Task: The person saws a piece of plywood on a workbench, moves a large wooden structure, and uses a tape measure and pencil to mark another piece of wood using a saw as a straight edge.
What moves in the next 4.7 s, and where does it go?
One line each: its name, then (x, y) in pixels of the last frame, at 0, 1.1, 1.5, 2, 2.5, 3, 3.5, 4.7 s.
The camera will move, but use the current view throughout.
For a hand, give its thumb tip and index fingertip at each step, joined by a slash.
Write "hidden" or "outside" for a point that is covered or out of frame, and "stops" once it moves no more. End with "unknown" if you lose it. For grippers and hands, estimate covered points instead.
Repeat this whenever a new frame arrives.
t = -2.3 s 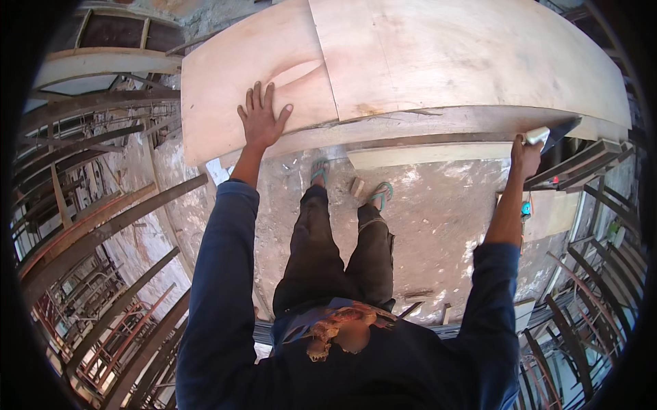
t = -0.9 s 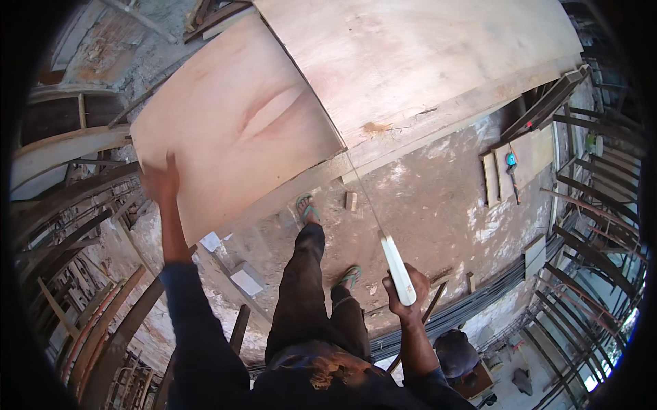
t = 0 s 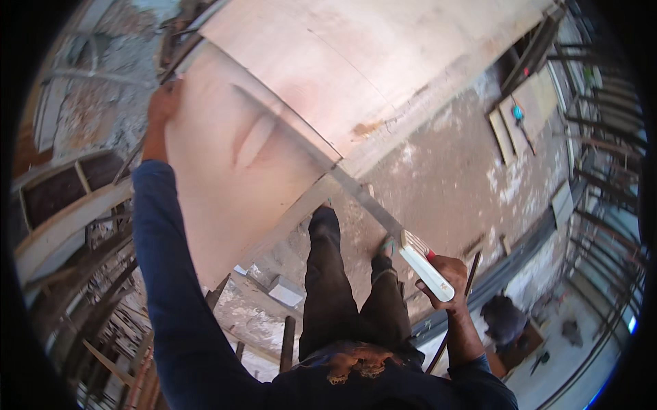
hand saw with stars-and-stripes handle: (359, 195) (367, 180) (400, 214) (387, 201) (397, 202) (363, 199) (404, 221) (457, 125)
short plywood offcut: (244, 164) (192, 172) (181, 175) (159, 178) (159, 177) (144, 185) (142, 179) (217, 246)
left hand: (187, 75)/(177, 86) (133, 63)/(128, 83) (132, 65)/(119, 88) (118, 68)/(105, 92) (123, 72)/(112, 93) (121, 62)/(117, 82) (116, 61)/(111, 81) (155, 287)/(83, 231)
right hand: (418, 282)/(426, 274) (399, 255)/(404, 245) (440, 285)/(445, 278) (410, 275)/(413, 261) (427, 274)/(430, 261) (393, 260)/(395, 252) (425, 280)/(427, 273) (450, 205)/(456, 204)

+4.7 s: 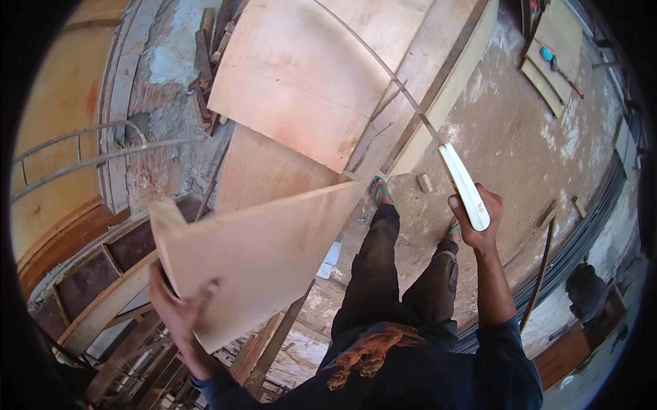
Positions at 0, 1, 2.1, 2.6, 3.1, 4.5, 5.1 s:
hand saw with stars-and-stripes handle: (426, 123) (261, 174) (276, 185) stops
short plywood offcut: (257, 256) (259, 206) (277, 197) (272, 210) (271, 207) (250, 218) (257, 221)
left hand: (217, 281)/(176, 258) (218, 144)/(215, 149) (251, 238)/(267, 245) (248, 246)/(261, 257) (249, 245)/(263, 258) (251, 248)/(268, 256) (266, 255)/(278, 259)
right hand: (451, 199)/(460, 197) (364, 263)/(363, 259) (397, 79)/(402, 95) (398, 88)/(417, 96) (336, 124)/(355, 115) (343, 183)/(358, 173) (366, 188)/(376, 178)

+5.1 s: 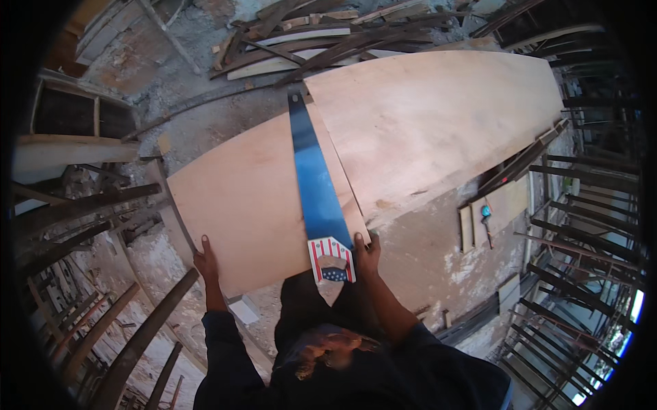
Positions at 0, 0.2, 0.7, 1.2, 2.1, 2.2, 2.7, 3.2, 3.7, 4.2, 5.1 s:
short plywood offcut: (257, 205) (259, 206) (281, 199) stops
long timber-framed plywood panel: (441, 123) (441, 123) (441, 123) (478, 99) (505, 96) (514, 87) (513, 89) (519, 91) (506, 89) (499, 91) (518, 95)
left hand: (208, 235)/(207, 244) (208, 234)/(199, 242) (339, 217)/(318, 197) (397, 205)/(377, 169) (443, 161)/(428, 144) (475, 152)/(472, 132) (493, 141)/(491, 121) (504, 138)/(501, 108) (496, 140)/(486, 144) (508, 127)/(499, 130) (509, 123)/(500, 122)
right hand: (359, 234)/(362, 230) (360, 232)/(368, 227) (438, 183)/(427, 186) (470, 145)/(462, 149) (527, 138)/(520, 138) (530, 121)/(525, 125) (532, 112)/(526, 120) (529, 106)/(522, 114) (512, 71)/(512, 58) (506, 58)/(504, 49) (533, 116)/(527, 119)

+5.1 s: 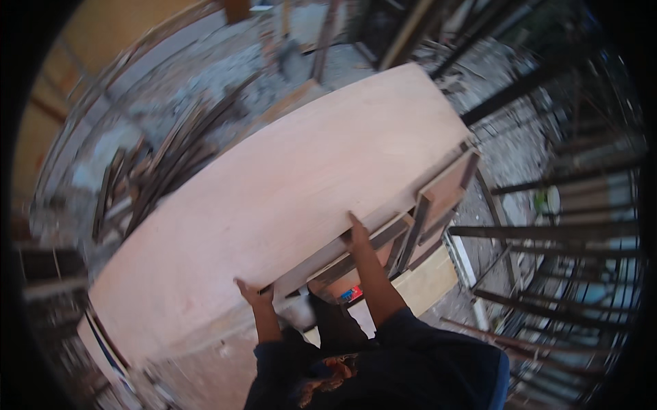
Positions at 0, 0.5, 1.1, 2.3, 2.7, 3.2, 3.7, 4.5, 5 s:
long timber-framed plywood panel: (287, 200) (292, 198) (295, 201) (191, 250) (175, 252) (162, 296) (198, 252) (179, 365) outside
left hand: (234, 278)/(247, 266) (229, 282)/(240, 277) (218, 290)/(222, 277) (157, 318)/(156, 295) (125, 300)/(127, 281) (127, 328)/(127, 316) (197, 345)/(159, 340) (167, 399)/(128, 389) outside
right hand: (351, 212)/(348, 217) (354, 210)/(344, 206) (351, 213)/(347, 204) (356, 226)/(348, 214) (361, 184)/(355, 174) (381, 110)/(379, 127) (386, 116)/(369, 111) (514, 158)/(469, 99) unknown

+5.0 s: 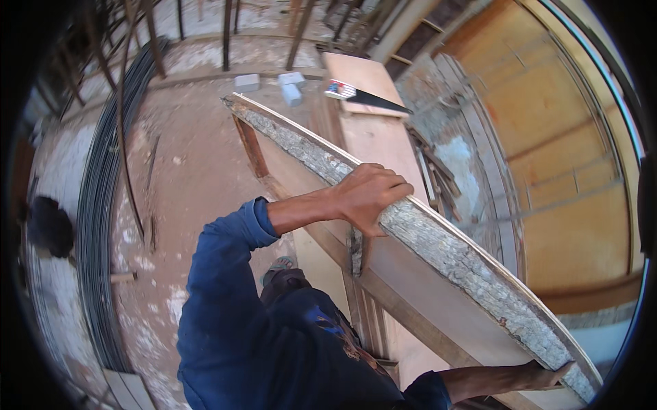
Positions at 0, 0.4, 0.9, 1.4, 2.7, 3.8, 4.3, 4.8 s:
long timber-framed plywood panel: (421, 261) (335, 213) (241, 170) (158, 180) hidden (89, 84) hidden hidden
left hand: (385, 223)/(407, 190) (275, 199)/(266, 166) (224, 207)/(198, 190) (165, 185)/(103, 157) (114, 286)/(102, 285) (123, 290)/(122, 270) (70, 306)/(65, 285) unknown
right hand: (569, 364)/(572, 356) (573, 214)/(592, 216) outside (74, 53)/(102, 27) (225, 120)/(210, 131) unknown

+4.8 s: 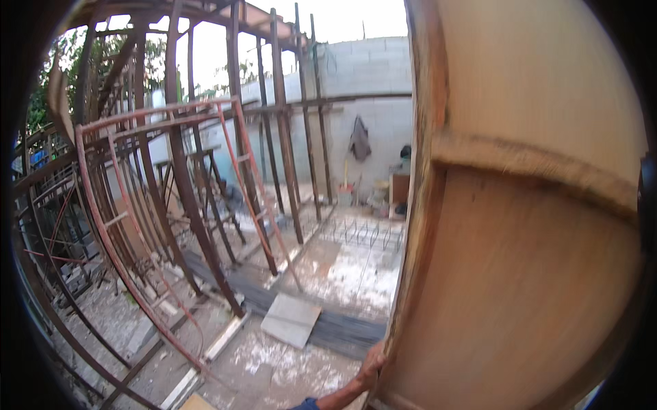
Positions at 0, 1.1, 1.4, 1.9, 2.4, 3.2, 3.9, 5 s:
long timber-framed plywood panel: (524, 195) (326, 195) (288, 189) (267, 199) (262, 194) (232, 182) (231, 149) (242, 106)
left hand: (385, 357)/(399, 339) (270, 214)/(280, 209) (242, 212)/(246, 207) (240, 223)/(237, 223) (229, 225)/(223, 228) (245, 274)/(246, 276) (238, 250)/(241, 251) (225, 81)/(213, 84)

